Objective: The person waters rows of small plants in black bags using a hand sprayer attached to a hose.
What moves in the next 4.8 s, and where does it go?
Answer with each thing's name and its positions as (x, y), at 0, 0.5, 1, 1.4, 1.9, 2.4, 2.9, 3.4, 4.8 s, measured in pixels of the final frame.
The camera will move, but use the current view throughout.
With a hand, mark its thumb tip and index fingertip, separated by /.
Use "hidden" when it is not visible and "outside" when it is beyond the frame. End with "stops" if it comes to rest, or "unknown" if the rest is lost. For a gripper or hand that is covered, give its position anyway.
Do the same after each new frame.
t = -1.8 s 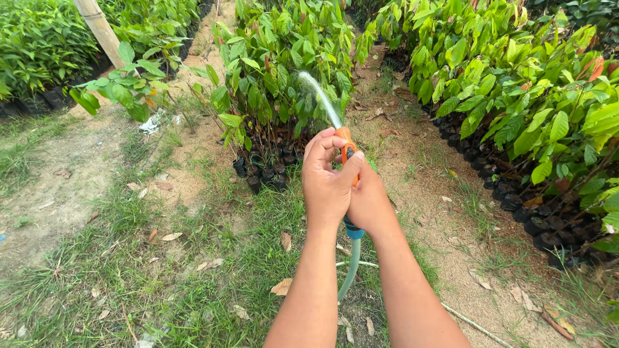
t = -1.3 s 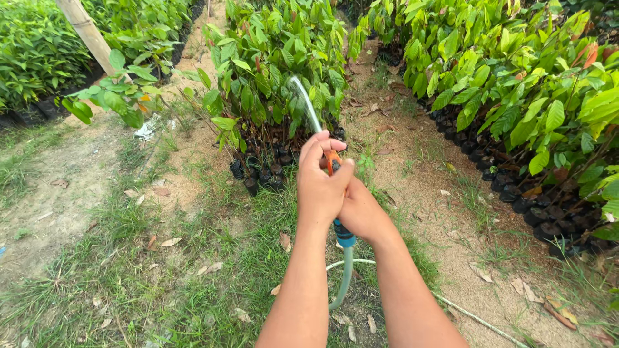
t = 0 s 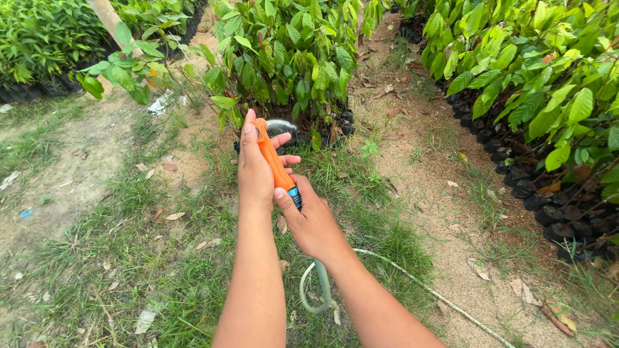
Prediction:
orange hand sprayer with green hose: (276, 164) (357, 138) (372, 91) (390, 60) (449, 45) (476, 44) (509, 31) (517, 31) (508, 42)
left hand: (247, 127)/(251, 109) (303, 115)/(310, 103) (308, 69)/(316, 65) (400, 65)/(377, 47) (465, 48)/(436, 31) (493, 47)/(460, 34) (525, 37)/(495, 19) (532, 39)/(504, 18) (522, 49)/(490, 32)
right hand: (278, 191)/(285, 177) (369, 159)/(354, 168) (383, 107)/(371, 124) (397, 82)/(381, 88) (455, 66)/(439, 70) (489, 58)/(468, 73) (520, 49)/(496, 62) (530, 49)/(503, 65) (523, 56)/(500, 76)

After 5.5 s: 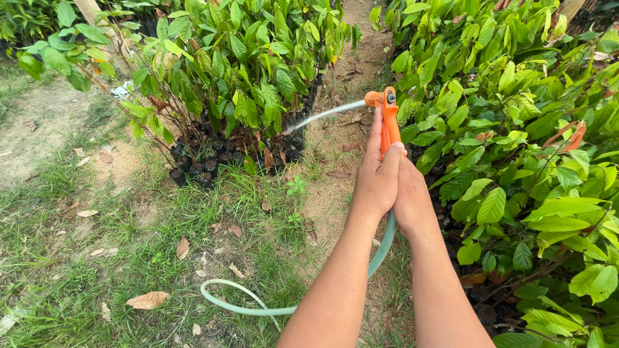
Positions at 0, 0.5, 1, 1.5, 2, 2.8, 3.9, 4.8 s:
orange hand sprayer with green hose: (391, 127) (404, 124) (417, 121) (416, 121) (417, 118) (403, 125) (415, 120) (365, 117)
left hand: (398, 146)/(378, 107) (411, 145)/(391, 103) (423, 142)/(407, 97) (422, 142)/(408, 96) (419, 144)/(409, 95) (411, 144)/(392, 102) (418, 143)/(407, 94) (368, 136)/(356, 96)
right hand: (404, 154)/(378, 164) (413, 153)/(390, 156) (423, 151)/(399, 150) (422, 152)/(399, 150) (418, 150)/(399, 143) (411, 153)/(390, 152) (416, 150)/(397, 144) (370, 145)/(356, 147)

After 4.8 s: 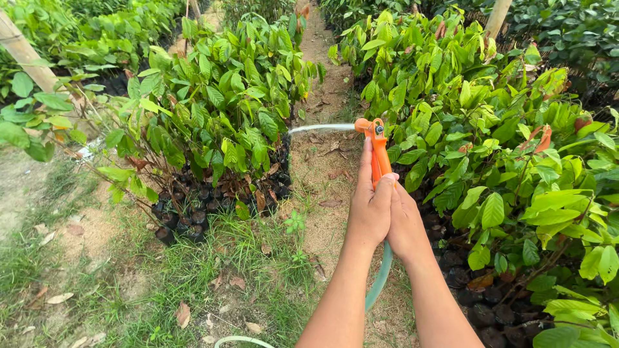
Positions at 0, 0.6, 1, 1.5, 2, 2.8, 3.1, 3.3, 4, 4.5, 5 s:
orange hand sprayer with green hose: (379, 158) (397, 144) (421, 148) (449, 140) (436, 143) (417, 155) (415, 157) (419, 154) (434, 146) (456, 144) (462, 144)
left hand: (390, 176)/(368, 139) (414, 158)/(380, 132) (437, 164)/(406, 132) (460, 160)/(439, 115) (449, 162)/(426, 119) (434, 165)/(399, 138) (433, 170)/(397, 142) (435, 168)/(402, 137) (447, 166)/(420, 128) (468, 167)/(446, 122) (472, 165)/(455, 118)
right hand: (390, 184)/(372, 186) (410, 168)/(391, 179) (431, 175)/(411, 179) (455, 167)/(426, 167) (444, 170)/(421, 166) (428, 178)/(407, 186) (427, 182)/(407, 188) (428, 179)/(408, 185) (436, 176)/(414, 176) (455, 174)/(430, 169) (466, 173)/(436, 168)

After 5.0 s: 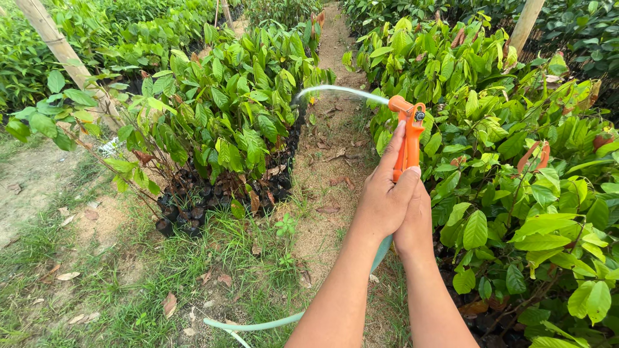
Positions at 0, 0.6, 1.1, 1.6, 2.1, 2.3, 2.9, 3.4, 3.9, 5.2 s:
orange hand sprayer with green hose: (410, 147) (402, 149) (394, 150) (397, 147) (397, 145) (392, 145) (398, 145) (398, 145) (390, 145) (369, 158)
left hand: (415, 169)/(399, 120) (409, 172)/(390, 126) (400, 169)/(380, 127) (404, 170)/(384, 125) (403, 168)/(383, 124) (400, 166)/(379, 125) (406, 166)/(383, 122) (406, 167)/(384, 122) (398, 167)/(375, 127) (378, 173)/(353, 137)
right hand: (414, 178)/(390, 172) (412, 178)/(386, 177) (403, 177)/(380, 181) (406, 175)/(382, 175) (404, 175)/(382, 172) (402, 174)/(379, 174) (403, 175)/(380, 173) (407, 175)/(382, 177) (399, 175)/(377, 179) (379, 181)/(360, 194)

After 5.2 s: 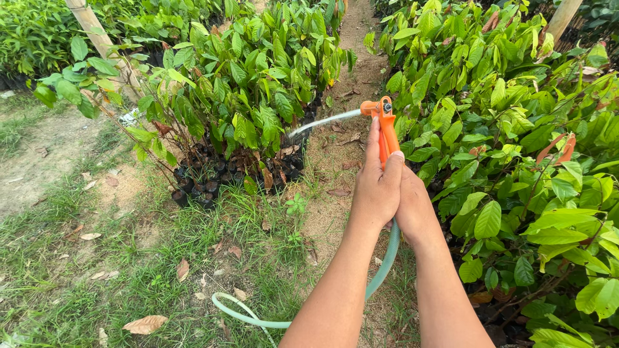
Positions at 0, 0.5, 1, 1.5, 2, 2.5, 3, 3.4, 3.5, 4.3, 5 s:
orange hand sprayer with green hose: (388, 138) (382, 145) (386, 141) (389, 138) (384, 142) (384, 142) (389, 139) (393, 138) (393, 137) (394, 136) (402, 134)
left hand: (397, 154)/(373, 117) (392, 158)/(366, 125) (395, 158)/(372, 122) (398, 157)/(375, 118) (398, 158)/(369, 125) (399, 156)/(369, 128) (403, 155)/(375, 123) (404, 154)/(377, 121) (405, 152)/(379, 120) (406, 153)/(382, 119) (410, 153)/(389, 115)
right hand: (396, 162)/(376, 175) (388, 168)/(371, 183) (393, 165)/(374, 180) (394, 165)/(376, 176) (391, 168)/(372, 175) (393, 166)/(373, 172) (400, 165)/(378, 178) (402, 163)/(381, 179) (403, 163)/(382, 178) (403, 162)/(383, 178) (409, 162)/(387, 171)

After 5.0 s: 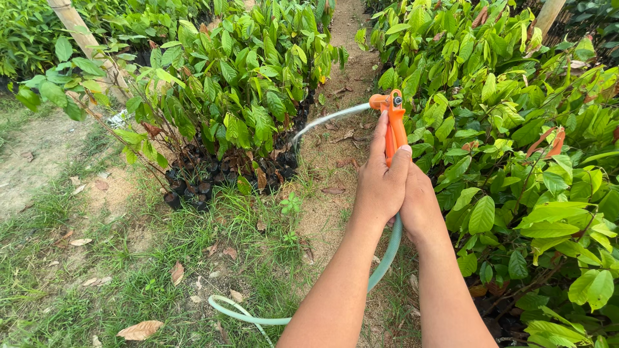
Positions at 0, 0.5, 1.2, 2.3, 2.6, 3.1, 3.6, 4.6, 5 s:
orange hand sprayer with green hose: (396, 130) (397, 126) (388, 119) (376, 124) (341, 125) (348, 113) (354, 105) (358, 108) (355, 113)
left hand: (405, 150)/(383, 112) (405, 145)/(384, 106) (396, 139)/(374, 101) (291, 128)/(277, 112) (340, 129)/(332, 106) (346, 124)/(338, 97) (352, 120)/(345, 92) (356, 121)/(349, 94) (354, 125)/(346, 98)
right hand: (404, 159)/(381, 169) (403, 156)/(383, 163) (400, 145)/(375, 159) (382, 145)/(365, 159) (350, 151)/(336, 159) (352, 146)/(342, 137) (358, 141)/(350, 130) (364, 141)/(350, 142) (361, 145)/(349, 141)

